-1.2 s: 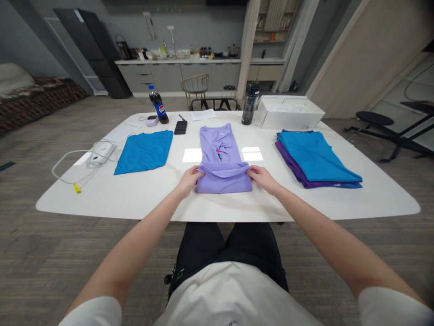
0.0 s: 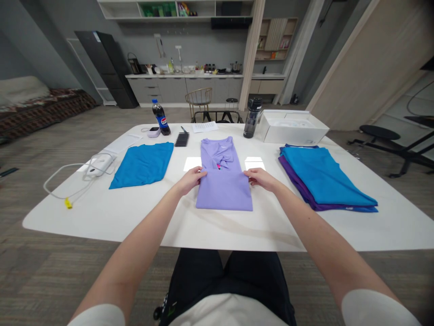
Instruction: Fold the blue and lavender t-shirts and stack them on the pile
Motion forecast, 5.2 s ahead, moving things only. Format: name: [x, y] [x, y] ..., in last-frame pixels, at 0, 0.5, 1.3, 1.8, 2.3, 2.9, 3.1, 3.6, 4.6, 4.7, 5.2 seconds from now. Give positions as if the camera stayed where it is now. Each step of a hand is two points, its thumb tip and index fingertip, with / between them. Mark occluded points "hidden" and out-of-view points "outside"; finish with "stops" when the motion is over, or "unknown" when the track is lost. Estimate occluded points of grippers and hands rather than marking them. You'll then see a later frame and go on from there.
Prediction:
lavender t-shirt: [222, 175] [223, 176] [224, 165] [222, 169] [222, 166] [222, 163] [222, 163] [220, 161] [220, 171] [222, 184] [223, 202]
left hand: [210, 174]/[206, 174] [211, 181]/[208, 180] [208, 135]/[210, 134] [205, 138]/[205, 139] [202, 136]/[201, 134] [217, 150]/[215, 146] [214, 153]/[215, 150] [219, 162]/[215, 156] [204, 189]/[204, 185] [202, 203]/[204, 198] [202, 169]/[196, 165]
right hand: [242, 173]/[246, 177] [238, 180]/[247, 186] [238, 134]/[237, 136] [232, 137]/[233, 140] [231, 135]/[233, 135] [222, 147]/[225, 143] [223, 151]/[224, 147] [225, 162]/[227, 156] [241, 189]/[245, 193] [244, 204]/[249, 207] [235, 170]/[241, 171]

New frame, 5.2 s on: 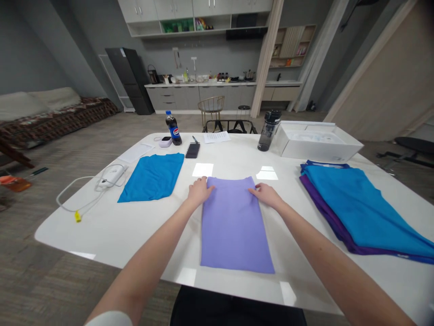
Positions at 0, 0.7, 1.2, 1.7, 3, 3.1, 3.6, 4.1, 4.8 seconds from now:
lavender t-shirt: [233, 224] [235, 215] [301, 231] outside [335, 190] stops
blue t-shirt: [153, 177] [153, 177] [153, 177] [153, 177] [153, 177] [153, 177] [153, 175] [146, 167] [204, 194]
left hand: [213, 187]/[207, 181] [217, 175]/[217, 176] [281, 192]/[280, 189] [411, 219]/[396, 219] [240, 179]/[242, 178] [221, 177]/[224, 176] [157, 175]/[157, 175] [160, 166]/[164, 168] [205, 190]/[199, 189]
right hand: [249, 190]/[255, 190] [255, 175]/[255, 176] [385, 226]/[377, 217] outside [264, 183]/[262, 185] [246, 185]/[245, 187] [198, 189]/[197, 192] [197, 185]/[197, 182] [233, 219]/[232, 220]

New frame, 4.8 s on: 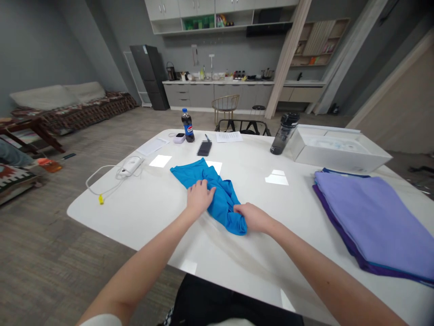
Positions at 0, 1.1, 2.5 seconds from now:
blue t-shirt: [213, 192] [246, 181] [236, 200]
left hand: [214, 188]/[208, 187] [239, 158]/[244, 153] [216, 191]/[215, 183]
right hand: [240, 220]/[239, 221] [254, 200]/[251, 197] [248, 225]/[255, 218]

